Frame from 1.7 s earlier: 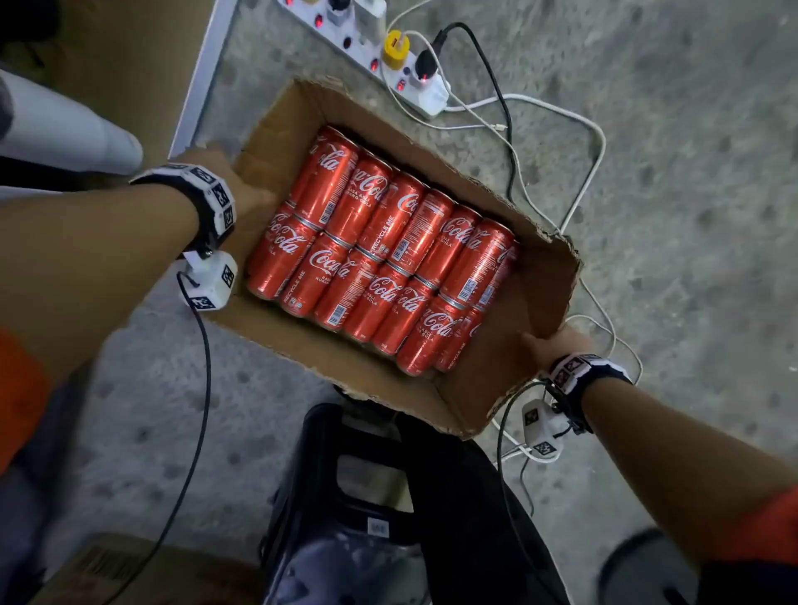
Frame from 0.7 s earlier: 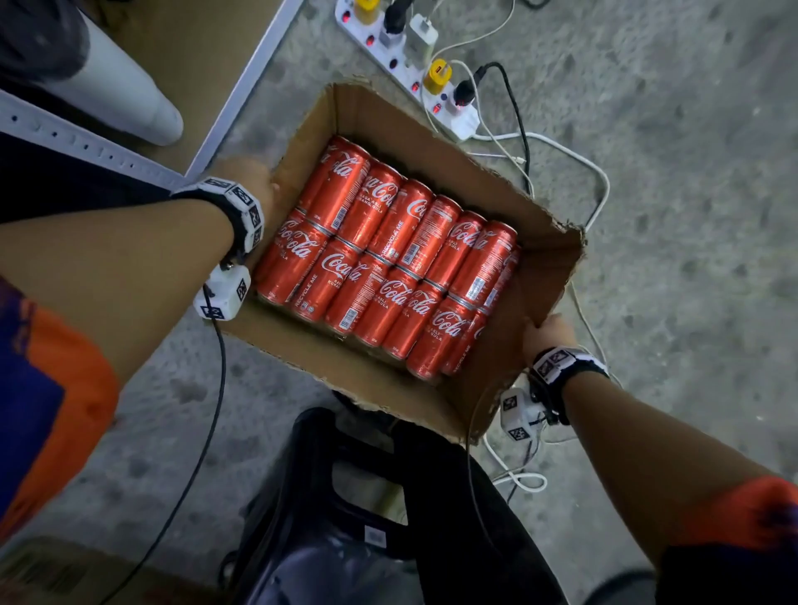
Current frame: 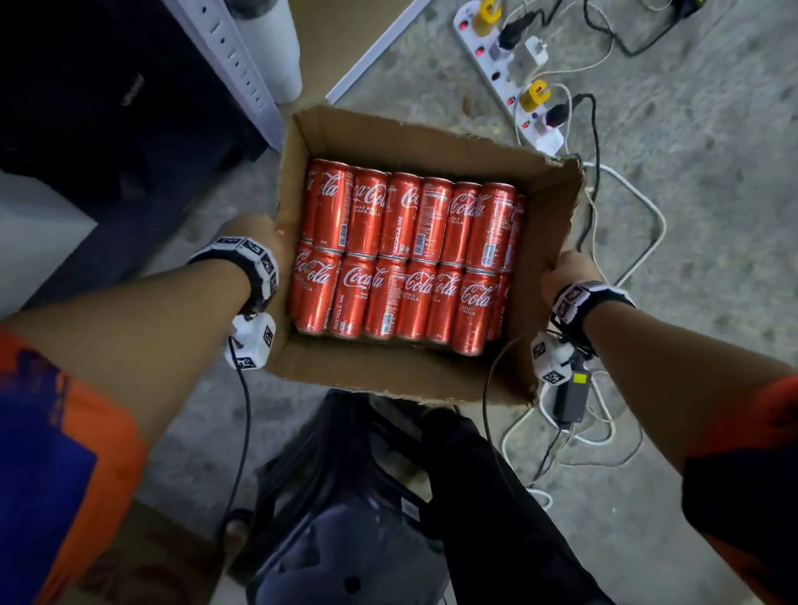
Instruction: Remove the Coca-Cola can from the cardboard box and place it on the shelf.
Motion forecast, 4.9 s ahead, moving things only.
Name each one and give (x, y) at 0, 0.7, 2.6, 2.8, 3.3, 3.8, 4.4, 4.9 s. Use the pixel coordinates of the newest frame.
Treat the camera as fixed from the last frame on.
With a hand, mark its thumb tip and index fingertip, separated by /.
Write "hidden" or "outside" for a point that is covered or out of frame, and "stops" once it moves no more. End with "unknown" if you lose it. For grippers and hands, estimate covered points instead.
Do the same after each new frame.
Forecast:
cardboard box of Coca-Cola cans: (415, 256) (343, 271) (165, 421) (162, 423) (150, 419) stops
red Coca-Cola can: (491, 227) (491, 227) (491, 227) (491, 227) (491, 227) (491, 227) (237, 278) (228, 297)
red Coca-Cola can: (474, 313) (474, 313) (474, 313) (474, 313) (474, 313) (474, 313) (318, 346) (321, 345)
left hand: (277, 227)/(262, 246) (206, 303)/(197, 319) (64, 530)/(69, 546) (57, 532)/(61, 538) (98, 536)/(68, 530) (198, 405)/(172, 397) (191, 286)/(150, 303) (181, 304)/(159, 316)
right hand: (547, 267)/(555, 274) (474, 216)/(485, 213) (235, 308)/(259, 296) (233, 306)/(262, 299) (240, 369)/(254, 320) (215, 383)/(240, 344) (248, 368)/(264, 325) (264, 384)/(262, 349)

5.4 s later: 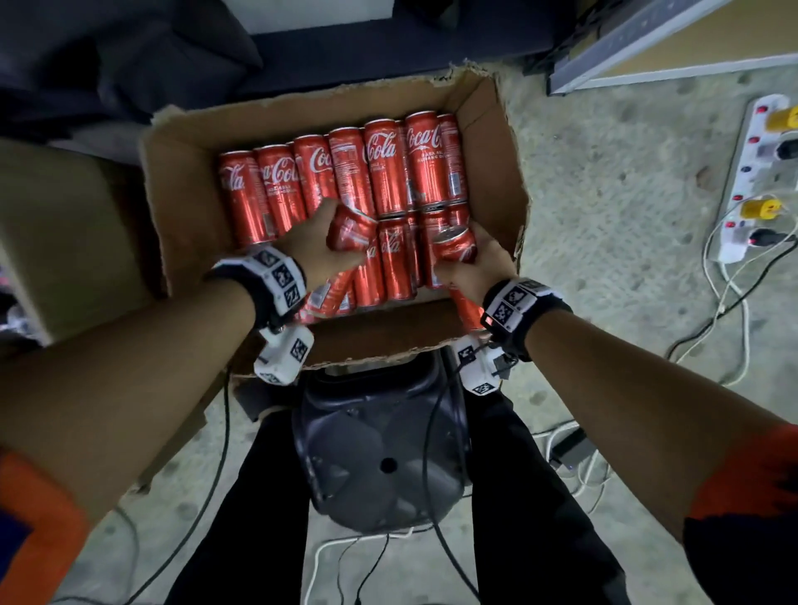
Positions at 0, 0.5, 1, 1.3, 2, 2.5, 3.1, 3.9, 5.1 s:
red Coca-Cola can: (339, 259) (294, 399) hidden hidden hidden hidden hidden hidden hidden
red Coca-Cola can: (461, 274) (471, 370) outside hidden hidden hidden hidden hidden hidden
left hand: (367, 255)/(345, 204) (322, 441)/(319, 376) unknown
right hand: (434, 264)/(449, 225) (420, 397)/(434, 345) unknown

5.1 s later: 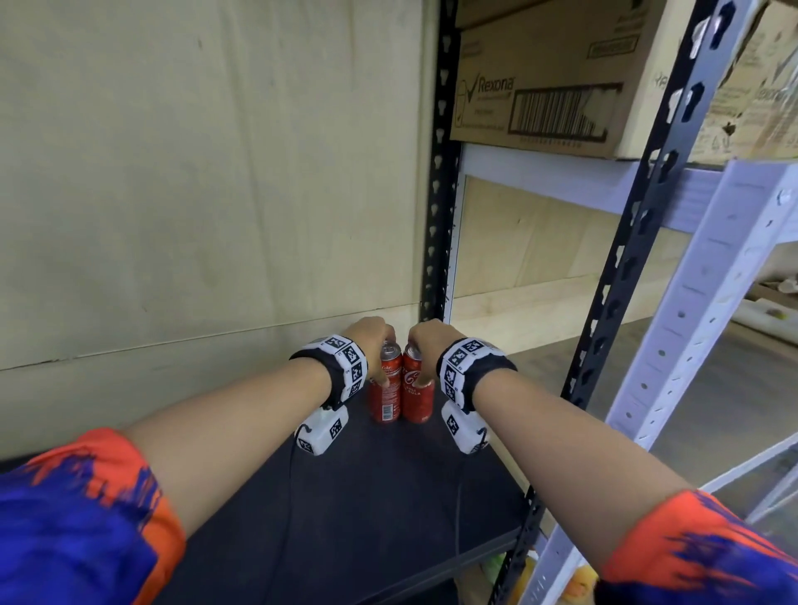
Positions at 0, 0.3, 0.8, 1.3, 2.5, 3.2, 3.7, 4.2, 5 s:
red Coca-Cola can: (387, 384) (383, 366) (383, 353) (385, 353) (371, 364) (371, 364) hidden hidden hidden
red Coca-Cola can: (418, 384) (412, 366) (408, 349) (408, 347) (401, 359) (401, 359) hidden hidden hidden
left hand: (389, 382)/(389, 347) (388, 364)/(381, 334) (385, 345)/(382, 324) (383, 342)/(385, 316) (110, 584)/(86, 512) outside outside outside outside
right hand: (417, 385)/(421, 354) (414, 351)/(419, 340) (408, 341)/(409, 310) (409, 332)/(405, 308) (277, 520)/(311, 441) outside outside outside outside

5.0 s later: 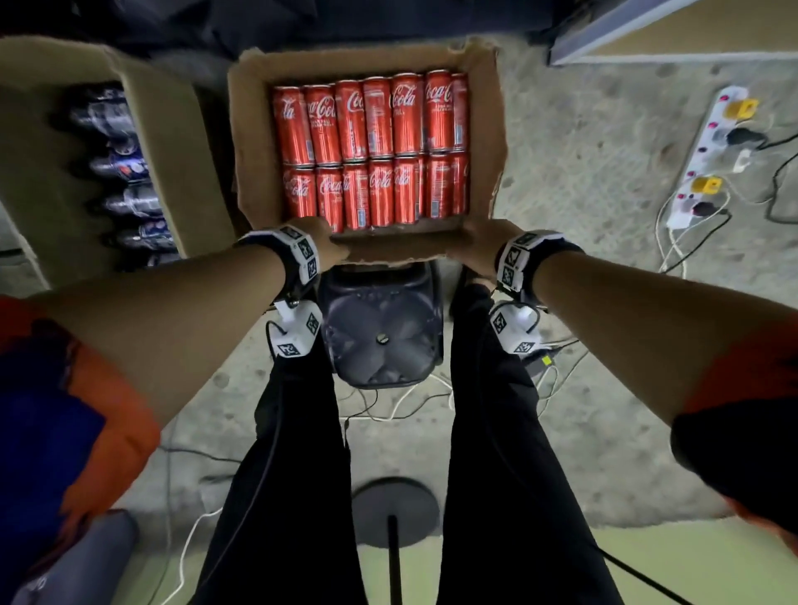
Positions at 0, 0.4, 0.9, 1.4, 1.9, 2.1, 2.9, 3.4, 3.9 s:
red Coca-Cola can: (407, 191) (407, 191) (407, 191) (412, 178) (421, 185) (419, 199) (374, 255) (335, 337) hidden
red Coca-Cola can: (439, 187) (439, 187) (439, 187) (440, 185) (443, 199) (446, 200) (469, 246) (502, 340) hidden
left hand: (353, 250)/(331, 249) (387, 195)/(370, 186) (418, 186)/(396, 168) (411, 178)/(393, 158) (422, 195)/(402, 163) (436, 211)/(413, 194) (399, 259)/(391, 222) (392, 361)/(374, 315) unknown
right hand: (448, 247)/(443, 236) (431, 197)/(434, 180) (436, 177)/(450, 162) (427, 181)/(452, 160) (436, 199)/(453, 179) (440, 209)/(455, 187) (453, 244)/(454, 217) (452, 364)/(466, 320) unknown

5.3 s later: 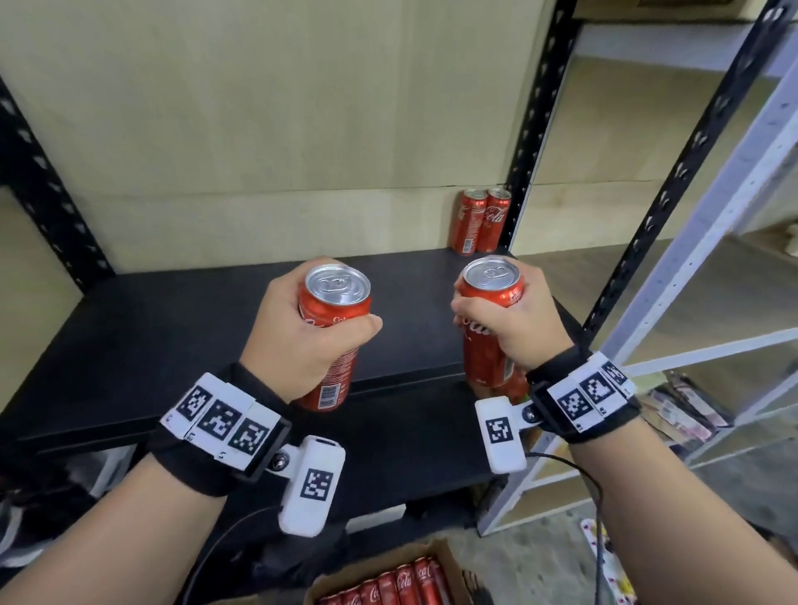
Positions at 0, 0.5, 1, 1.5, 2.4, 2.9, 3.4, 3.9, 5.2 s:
red Coca-Cola can: (330, 337) (441, 271) (461, 280) (465, 275) (470, 271) (458, 249) (452, 225) (441, 213) (438, 216)
red Coca-Cola can: (487, 323) (519, 260) (520, 269) (526, 262) (507, 260) (491, 242) (481, 217) (468, 204) (463, 209)
left hand: (376, 316)/(358, 295) (450, 281)/(429, 268) (464, 297)/(449, 280) (457, 299)/(457, 254) (465, 291)/(460, 259) (456, 260)/(447, 228) (449, 234)/(439, 216) (434, 216)/(430, 206) (430, 207)/(430, 194)
right hand: (455, 300)/(464, 284) (481, 272)/(482, 262) (479, 293)/(481, 274) (504, 295)/(480, 246) (493, 287)/(470, 256) (474, 257)/(474, 235) (469, 224)/(469, 215) (457, 211)/(453, 205) (450, 214)/(445, 188)

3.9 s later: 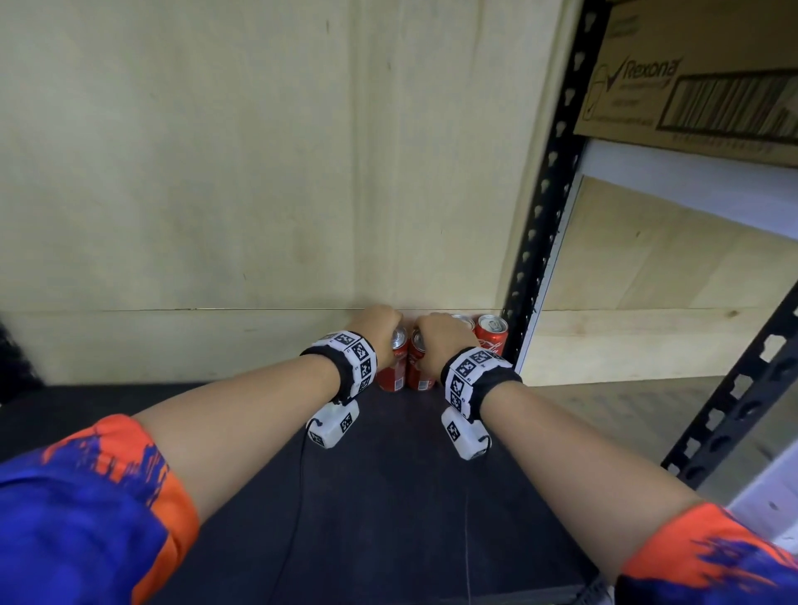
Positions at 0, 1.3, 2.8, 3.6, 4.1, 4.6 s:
red Coca-Cola can: (393, 362) (393, 360) (248, 488) hidden hidden hidden
red Coca-Cola can: (420, 362) (418, 363) (282, 497) hidden hidden hidden
left hand: (397, 354)/(394, 339) (393, 340)/(399, 321) outside outside outside outside
right hand: (423, 353)/(421, 343) (416, 354)/(417, 317) outside outside outside outside

